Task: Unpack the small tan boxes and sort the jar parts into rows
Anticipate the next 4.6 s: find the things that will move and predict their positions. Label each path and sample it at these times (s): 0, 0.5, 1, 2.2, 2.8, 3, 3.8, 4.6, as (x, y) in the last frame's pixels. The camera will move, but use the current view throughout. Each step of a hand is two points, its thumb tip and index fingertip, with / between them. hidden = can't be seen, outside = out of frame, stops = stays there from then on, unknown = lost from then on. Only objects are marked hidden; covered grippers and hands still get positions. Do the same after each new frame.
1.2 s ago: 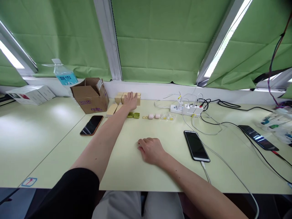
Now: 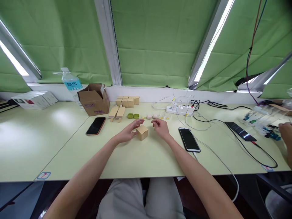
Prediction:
small tan cardboard box: (142, 133) (142, 131) (139, 128) (145, 132) (145, 129) (145, 130) (142, 131) (143, 127)
green square jar base: hidden hidden hidden hidden hidden hidden (146, 130) (158, 122)
left hand: (139, 134)/(143, 121) (142, 139)/(139, 124) (136, 135)/(136, 121) (139, 134)/(145, 128) (143, 134)/(141, 126) (143, 135)/(142, 127) (143, 135)/(144, 123) (140, 132)/(141, 121)
right hand: (154, 123)/(152, 123) (147, 138)/(143, 124) (150, 132)/(148, 124) (147, 135)/(146, 121) (153, 129)/(151, 120) (156, 127)/(150, 125) (148, 129)/(150, 135) (160, 117)/(163, 120)

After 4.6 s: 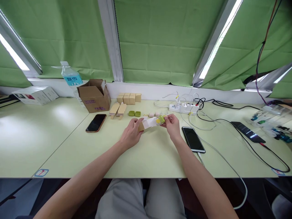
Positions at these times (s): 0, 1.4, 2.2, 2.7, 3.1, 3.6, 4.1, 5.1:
small tan cardboard box: (145, 125) (148, 120) (152, 118) (151, 118) (149, 120) (151, 119) (151, 120) (122, 122)
left hand: (141, 131)/(143, 118) (148, 129)/(142, 116) (144, 128)/(142, 117) (144, 126)/(142, 118) (147, 128)/(140, 121) (146, 127)/(143, 121) (140, 125)/(142, 124) (121, 123)/(116, 129)
right hand: (163, 114)/(166, 118) (153, 121)/(149, 119) (153, 122)/(151, 118) (149, 124)/(150, 118) (145, 128)/(150, 120) (151, 122)/(153, 120) (151, 121)/(150, 120) (147, 124)/(149, 122)

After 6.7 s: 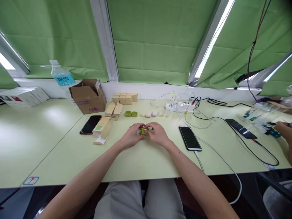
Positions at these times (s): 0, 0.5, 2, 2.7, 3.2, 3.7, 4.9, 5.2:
green square jar base: (144, 131) (152, 122) (135, 119) (135, 122) (142, 124) hidden (138, 122) (138, 122)
clear plastic jar cover: (142, 132) (145, 131) (167, 120) stops
white inner jar cup: hidden hidden (135, 120) (136, 121) (145, 124) (144, 127) (154, 118) (153, 118)
left hand: (145, 137)/(145, 127) (146, 135)/(145, 127) (139, 120)/(135, 114) (141, 121)/(134, 117) (145, 126)/(144, 120) (142, 128)/(144, 125) (138, 126)/(137, 120) (138, 125)/(136, 119)
right hand: (146, 131)/(145, 130) (153, 118)/(154, 121) (172, 123)/(168, 121) (164, 119)/(161, 114) (145, 127)/(142, 122) (144, 129)/(141, 125) (155, 120)/(153, 116) (156, 120)/(154, 117)

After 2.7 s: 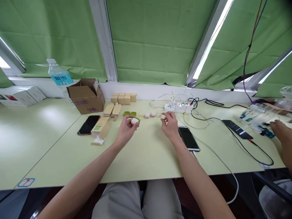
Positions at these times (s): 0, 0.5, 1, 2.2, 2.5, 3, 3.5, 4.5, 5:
green square jar base: (134, 122) (141, 124) hidden (137, 122) (137, 122) (138, 121) (141, 125) stops
white inner jar cup: (135, 121) (143, 124) (142, 127) (153, 119) stops
left hand: (140, 122)/(133, 118) (144, 126)/(143, 121) (141, 128)/(143, 126) (137, 126)/(136, 120) (137, 126)/(135, 119) (137, 126)/(137, 118) (142, 129)/(143, 121) (141, 122)/(137, 131) (140, 122)/(141, 130)
right hand: (162, 120)/(160, 114) (144, 127)/(141, 122) (143, 129)/(140, 126) (154, 120)/(152, 116) (155, 120)/(153, 117) (155, 115)/(152, 115) (145, 125)/(139, 126) (144, 127)/(140, 125) (145, 127)/(141, 126)

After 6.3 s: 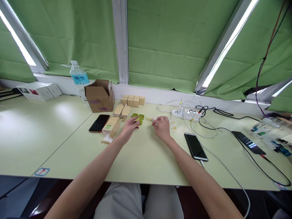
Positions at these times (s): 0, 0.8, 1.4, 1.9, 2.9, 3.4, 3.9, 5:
small tan cardboard box: (142, 100) (142, 100) (142, 100) (142, 100) (144, 100) (149, 134) (149, 136) (151, 136)
left hand: (142, 121)/(139, 118) (141, 128)/(137, 124) (144, 126)/(138, 123) (141, 109)/(141, 105) (145, 103)/(147, 97) (145, 134)/(152, 126) (146, 143)/(148, 129) (147, 139)/(153, 129)
right hand: (155, 123)/(153, 124) (152, 136)/(151, 138) (152, 137)/(150, 139) (152, 137)/(150, 139) (150, 137)/(150, 138) (167, 124)/(164, 123) (154, 136)/(151, 130) (152, 141)/(149, 125)

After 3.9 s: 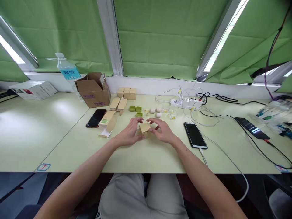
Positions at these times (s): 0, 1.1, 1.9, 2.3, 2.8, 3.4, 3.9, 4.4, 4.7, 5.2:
small tan cardboard box: (145, 128) (147, 128) (147, 125) (147, 124) (145, 127) (144, 123) (141, 123) (139, 120) (143, 117) (149, 116)
green jar with clear cover: hidden hidden hidden hidden (148, 126) (163, 116) (160, 119) (155, 124) hidden hidden
left hand: (142, 136)/(144, 121) (143, 132)/(149, 121) (144, 131)/(145, 123) (144, 131)/(145, 117) (143, 132)/(149, 118) (142, 130)/(141, 117) (140, 129)/(137, 116) (140, 123)/(135, 114) (143, 122)/(137, 110) (144, 124)/(139, 112)
right hand: (150, 128)/(147, 122) (148, 133)/(144, 117) (159, 123)/(151, 122) (153, 122)/(149, 120) (149, 127)/(150, 129) (168, 109)/(170, 114) (162, 114)/(164, 117) (158, 120)/(158, 118) (145, 125)/(150, 113) (153, 121)/(153, 112)

